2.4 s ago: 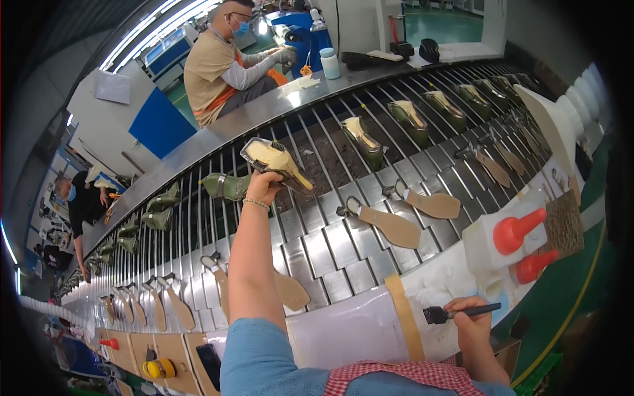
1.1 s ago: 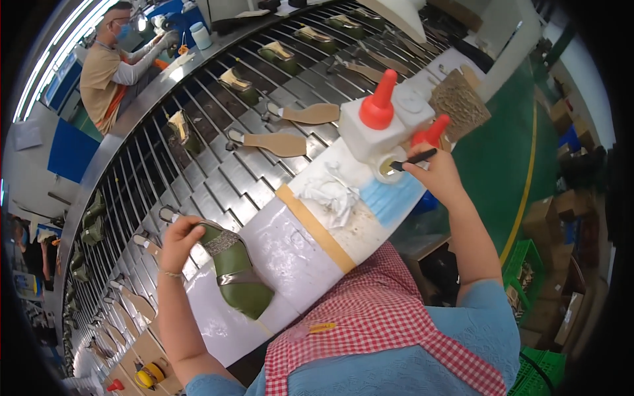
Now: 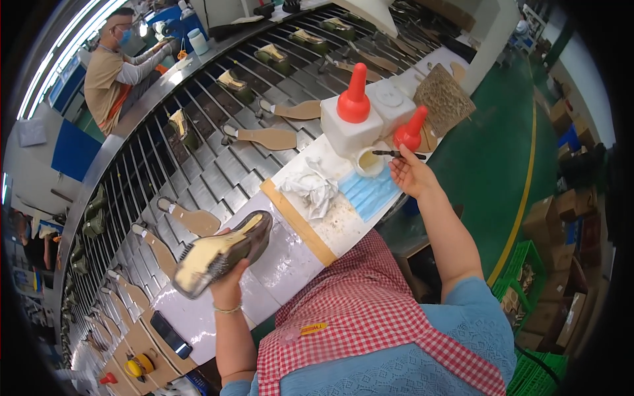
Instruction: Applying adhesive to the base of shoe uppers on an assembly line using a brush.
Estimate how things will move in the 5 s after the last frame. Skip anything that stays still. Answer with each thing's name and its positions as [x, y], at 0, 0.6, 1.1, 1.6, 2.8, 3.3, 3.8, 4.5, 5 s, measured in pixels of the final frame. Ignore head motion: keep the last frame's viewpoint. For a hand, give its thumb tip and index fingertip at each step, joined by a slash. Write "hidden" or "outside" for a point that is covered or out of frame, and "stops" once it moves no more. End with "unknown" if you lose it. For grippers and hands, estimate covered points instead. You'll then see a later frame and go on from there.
black glue brush: [398, 154] [335, 266] [333, 277] [337, 240] [331, 276] [382, 163] [393, 163] [368, 234] [320, 301]
green shoe upper on last: [222, 253] [298, 268] [273, 266] [245, 264] [287, 277] [260, 279] [258, 279] [277, 275] [280, 284]
left hand: [249, 261]/[220, 234] [300, 266]/[278, 254] unknown
right hand: [401, 148]/[396, 155] [330, 276]/[326, 261] [322, 291]/[321, 279] [339, 246]/[334, 232] [320, 291]/[318, 279] [378, 170]/[383, 160] [390, 157]/[390, 157] [374, 235]/[362, 219] [310, 315]/[306, 302]

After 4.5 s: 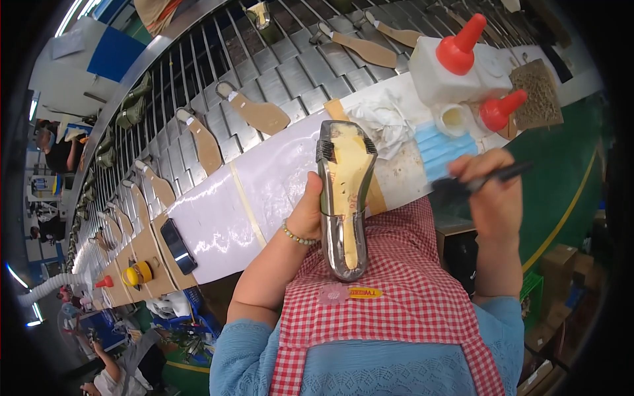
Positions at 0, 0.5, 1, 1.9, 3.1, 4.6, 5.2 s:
black glue brush: [480, 181] [406, 241] [403, 258] [396, 189] [366, 212] [363, 118] [355, 125]
green shoe upper on last: [345, 196] [351, 207] [351, 213] [297, 233] [303, 243] [213, 45] [213, 45]
left hand: [303, 172]/[361, 177] [317, 185]/[366, 184] [317, 193]/[368, 193] [315, 233]/[283, 213] [315, 237]/[285, 228] [185, 40]/[187, 45] [143, 89]/[147, 92]
right hand: [488, 185]/[477, 162] [385, 255]/[390, 237] [380, 279]/[382, 261] [384, 193]/[384, 180] [348, 216]/[352, 207] [357, 121]/[362, 115] [347, 126]/[356, 120]

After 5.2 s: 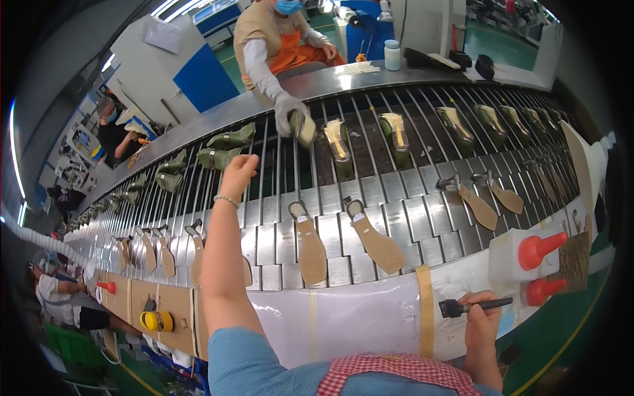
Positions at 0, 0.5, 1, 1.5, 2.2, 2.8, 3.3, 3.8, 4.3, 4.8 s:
black glue brush: [475, 306] [473, 304] [520, 312] [508, 303] [516, 306] [523, 324] [429, 391] outside [451, 389] outside
green shoe upper on last: [301, 127] [283, 155] [254, 215] [313, 338] [352, 332] [384, 368] [385, 373] [384, 376] [359, 345] [379, 378]
left hand: [256, 156]/[256, 159] [293, 177]/[276, 158] [205, 185]/[221, 170] [315, 329]/[310, 313] [372, 340]/[350, 310] [400, 370]/[390, 343] [395, 377]/[386, 352] [392, 377]/[385, 357] [359, 371]/[368, 338] outside/[392, 377]
right hand: [473, 308]/[474, 299] [471, 305]/[472, 298] [511, 314]/[518, 309] [503, 308]/[510, 302] [518, 302]/[516, 301] [535, 330]/[530, 322] outside/[421, 388] outside/[421, 395] [455, 394]/[454, 382] outside/[422, 392]

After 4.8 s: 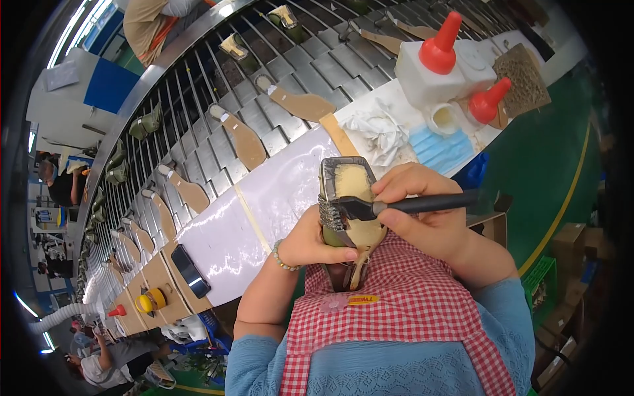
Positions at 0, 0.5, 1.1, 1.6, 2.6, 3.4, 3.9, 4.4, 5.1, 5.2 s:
black glue brush: [404, 206] [412, 211] [468, 123] [472, 123] [395, 248] [402, 256] [379, 214] [358, 224] [342, 238] [346, 227]
green shoe upper on last: [349, 218] [353, 223] [323, 222] [311, 221] [331, 224] [318, 225] [295, 260] [298, 262] [291, 262] [277, 252]
left hand: [355, 256]/[363, 212] [359, 261]/[368, 222] [318, 236]/[328, 208] [301, 234]/[311, 201] [320, 212]/[334, 195] [307, 218]/[322, 200] [330, 271]/[296, 236] [321, 272]/[286, 240] [322, 272]/[280, 243] [308, 263]/[290, 233]
right hand: [386, 211]/[391, 193] [390, 222]/[396, 209] [460, 126]/[465, 119] [466, 124]/[467, 120] [380, 264]/[380, 249] [388, 273]/[389, 256] [365, 220]/[365, 207] [343, 228]/[344, 219] [327, 248]/[325, 239] [332, 237]/[333, 224]

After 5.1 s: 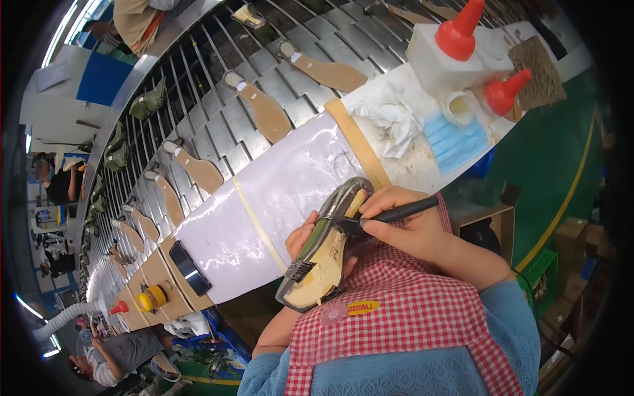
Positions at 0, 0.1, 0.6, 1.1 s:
black glue brush: [388, 215] [396, 202] [469, 139] [492, 97]
green shoe upper on last: [323, 246] [305, 234] [170, 82] [205, 61]
left hand: [355, 256]/[312, 224] [338, 246]/[321, 213] [173, 89]/[162, 78] [194, 70]/[189, 67]
right hand: [371, 227]/[369, 216] [380, 213]/[381, 199] [468, 144]/[472, 133] [489, 101]/[497, 94]

